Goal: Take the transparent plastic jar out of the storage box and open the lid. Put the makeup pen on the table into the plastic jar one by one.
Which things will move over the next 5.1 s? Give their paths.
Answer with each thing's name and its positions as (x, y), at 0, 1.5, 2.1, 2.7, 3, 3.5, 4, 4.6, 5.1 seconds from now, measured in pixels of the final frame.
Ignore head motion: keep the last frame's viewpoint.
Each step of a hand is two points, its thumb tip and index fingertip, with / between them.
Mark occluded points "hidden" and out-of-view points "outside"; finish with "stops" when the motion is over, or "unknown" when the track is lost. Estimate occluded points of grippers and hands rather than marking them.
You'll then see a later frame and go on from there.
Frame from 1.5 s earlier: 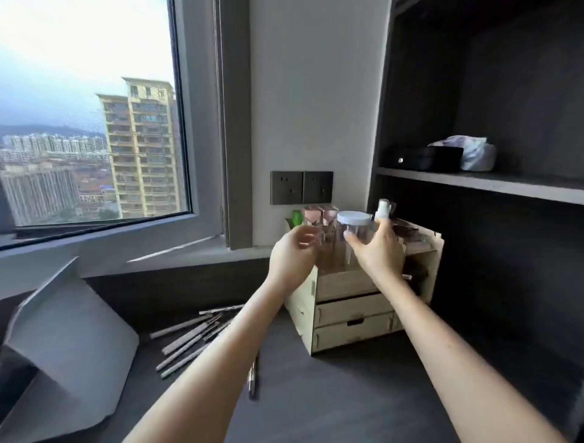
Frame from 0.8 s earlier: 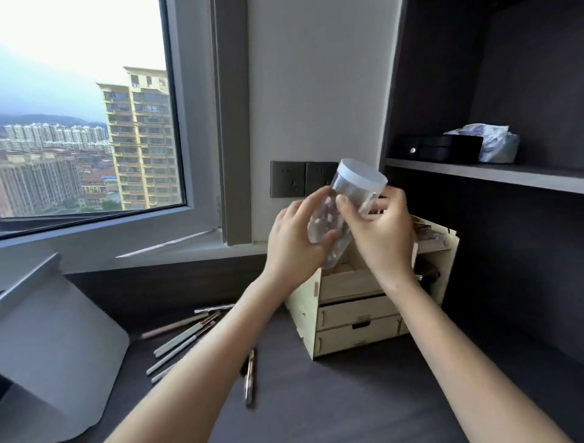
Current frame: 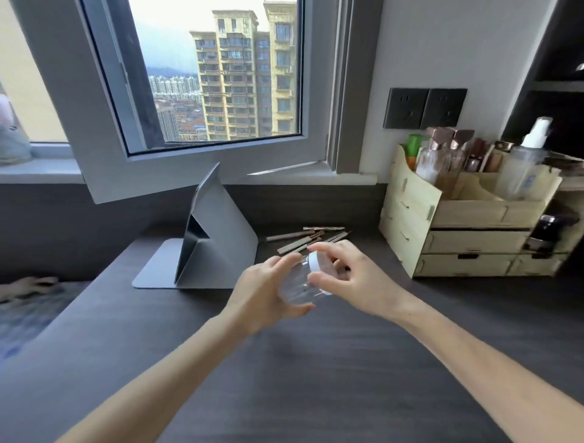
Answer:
transparent plastic jar: (299, 281) (241, 257) (275, 269) (282, 273) (266, 277) (269, 281) stops
white jar lid: (320, 269) (365, 286) stops
red makeup pen: hidden (312, 280) (304, 265) (284, 283) (272, 281) stops
gold and silver makeup pen: (361, 277) (361, 277) (361, 277) (361, 277) (363, 281) (317, 197) (283, 288) stops
thick black makeup pen: hidden hidden hidden (344, 257) (344, 257) (344, 257) (348, 257) (351, 258) (284, 228)
left hand: (312, 308)/(303, 256) (265, 255)/(235, 232) (286, 284)/(271, 241) (297, 292)/(276, 244) (281, 273)/(263, 251) (288, 286)/(264, 238) (271, 267)/(263, 236) (256, 253)/(262, 237) (258, 251)/(262, 235)
right hand: (308, 270)/(304, 248) (327, 277)/(326, 278) (323, 271)/(304, 256) (367, 255)/(359, 261) (358, 265)/(367, 255) (325, 188)/(337, 155) (284, 236)/(276, 234) (348, 262)/(352, 258) (279, 229)/(280, 226)

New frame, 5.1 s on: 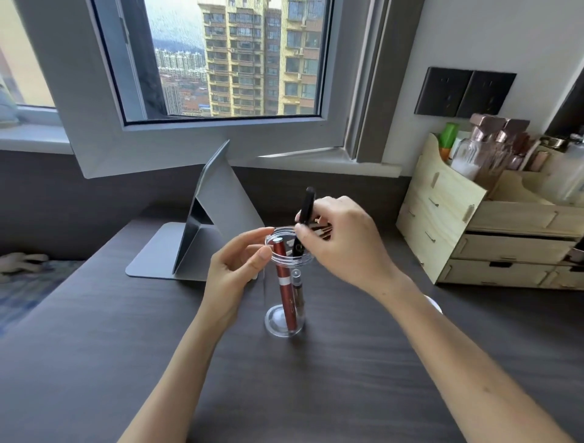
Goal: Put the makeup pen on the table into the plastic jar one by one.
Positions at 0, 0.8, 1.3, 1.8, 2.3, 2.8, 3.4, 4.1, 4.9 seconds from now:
thick black makeup pen: (304, 222) (302, 263) stops
slim black makeup pencil: (346, 253) (345, 254) (374, 251) (291, 246) (274, 296) stops
shiny silver makeup tube: (337, 221) (337, 221) (337, 221) (337, 221) (337, 221) (331, 220) (336, 195) (285, 275) (279, 299)
right hand: (298, 223)/(299, 219) (346, 238)/(361, 239) (372, 240)/(368, 237) (292, 225)/(291, 218) (352, 219)/(343, 223) (349, 230)/(344, 219) (344, 199)/(337, 194) (276, 238)/(284, 236) (321, 221)/(316, 220)

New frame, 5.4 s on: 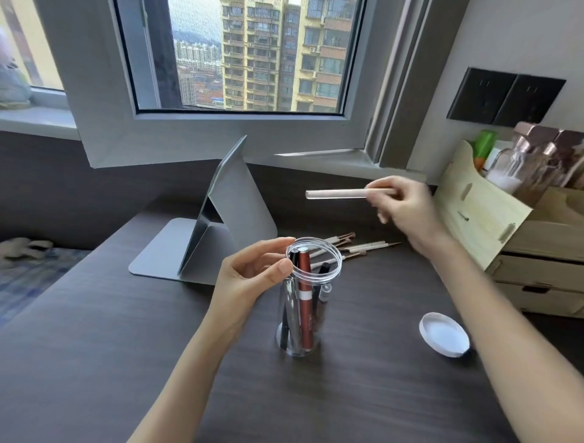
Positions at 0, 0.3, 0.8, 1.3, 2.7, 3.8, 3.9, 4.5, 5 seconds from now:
beige makeup pen: (350, 194) (377, 229) (319, 273) stops
gray-white makeup brush: hidden hidden hidden (349, 246) (334, 243) hidden hidden hidden hidden
white makeup brush: hidden hidden hidden hidden (366, 292) (379, 229) (355, 246) (300, 306) (300, 306)
fine-tipped white makeup brush: (371, 246) (371, 246) (371, 246) (371, 246) (371, 246) (371, 246) (371, 246) (401, 272) (381, 233)
right hand: (366, 193)/(365, 193) (388, 204)/(401, 196) (328, 201)/(323, 210) (358, 245)/(349, 246) (306, 236)/(327, 233) (415, 203)/(412, 209) (383, 207)/(380, 213) (412, 255)/(401, 256) (387, 245)/(389, 240)

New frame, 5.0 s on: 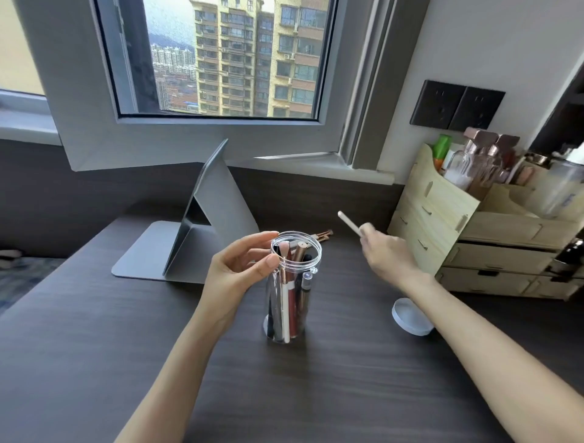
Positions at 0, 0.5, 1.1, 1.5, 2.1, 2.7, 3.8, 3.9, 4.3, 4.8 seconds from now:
fine-tipped white makeup brush: (357, 229) (345, 240) (289, 287) (289, 287) (289, 287) hidden hidden hidden hidden hidden
white makeup brush: hidden hidden hidden (309, 240) (316, 223) (315, 256) (283, 291) (283, 291) hidden hidden
white makeup brush: hidden hidden hidden hidden hidden (333, 252) (326, 257) (325, 261) (345, 219) (304, 276)
right hand: (362, 239)/(363, 235) (355, 227)/(360, 232) (316, 198)/(311, 203) (312, 241)/(308, 242) (334, 229)/(328, 227) (322, 236)/(324, 238) (329, 250)/(329, 249) (333, 252)/(330, 253) (359, 211)/(352, 214) (334, 204)/(310, 206)

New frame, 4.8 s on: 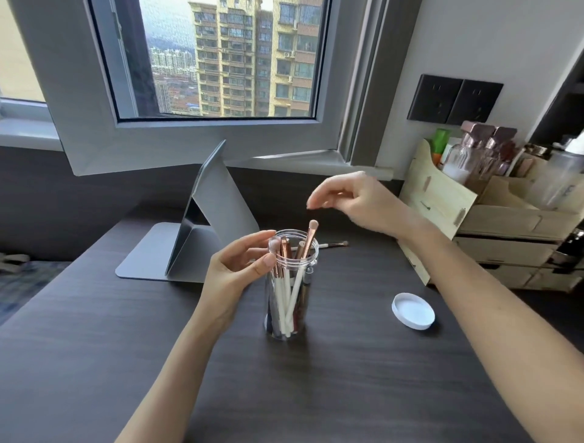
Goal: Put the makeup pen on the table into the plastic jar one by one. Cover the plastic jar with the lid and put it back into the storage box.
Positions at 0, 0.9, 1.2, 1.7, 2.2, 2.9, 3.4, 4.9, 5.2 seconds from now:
white jar lid: (413, 311) (413, 311) (413, 311) hidden hidden (393, 284) (304, 245) (290, 252) (324, 238)
white makeup brush: (324, 246) (386, 178) (298, 267) hidden hidden hidden hidden hidden hidden
left hand: (276, 258)/(278, 232) (279, 257)/(277, 233) (277, 257)/(278, 232) (278, 259)/(281, 234) (276, 259)/(281, 239) (300, 288)/(293, 236) (299, 286)/(284, 242) (300, 291)/(273, 247) (317, 269)/(282, 229)
right hand: (330, 201)/(306, 204) (419, 137)/(408, 151) (295, 227)/(297, 215) (299, 264)/(286, 244) (288, 250)/(268, 235) (369, 279)/(363, 251) (301, 253)/(321, 248) (270, 254)/(279, 226) (289, 236)/(307, 201)

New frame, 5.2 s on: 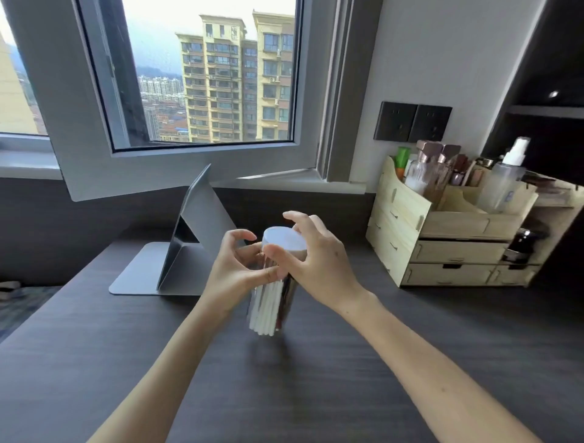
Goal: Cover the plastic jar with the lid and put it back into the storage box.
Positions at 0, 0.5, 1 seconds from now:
transparent plastic jar: (274, 290) (455, 185) (478, 176)
white jar lid: (285, 240) (492, 126) (508, 137)
left hand: (291, 272)/(260, 240) (456, 170)/(447, 142) (421, 202)/(439, 183)
right hand: (264, 244)/(280, 214) (441, 194)/(507, 117) (463, 182)/(516, 141)

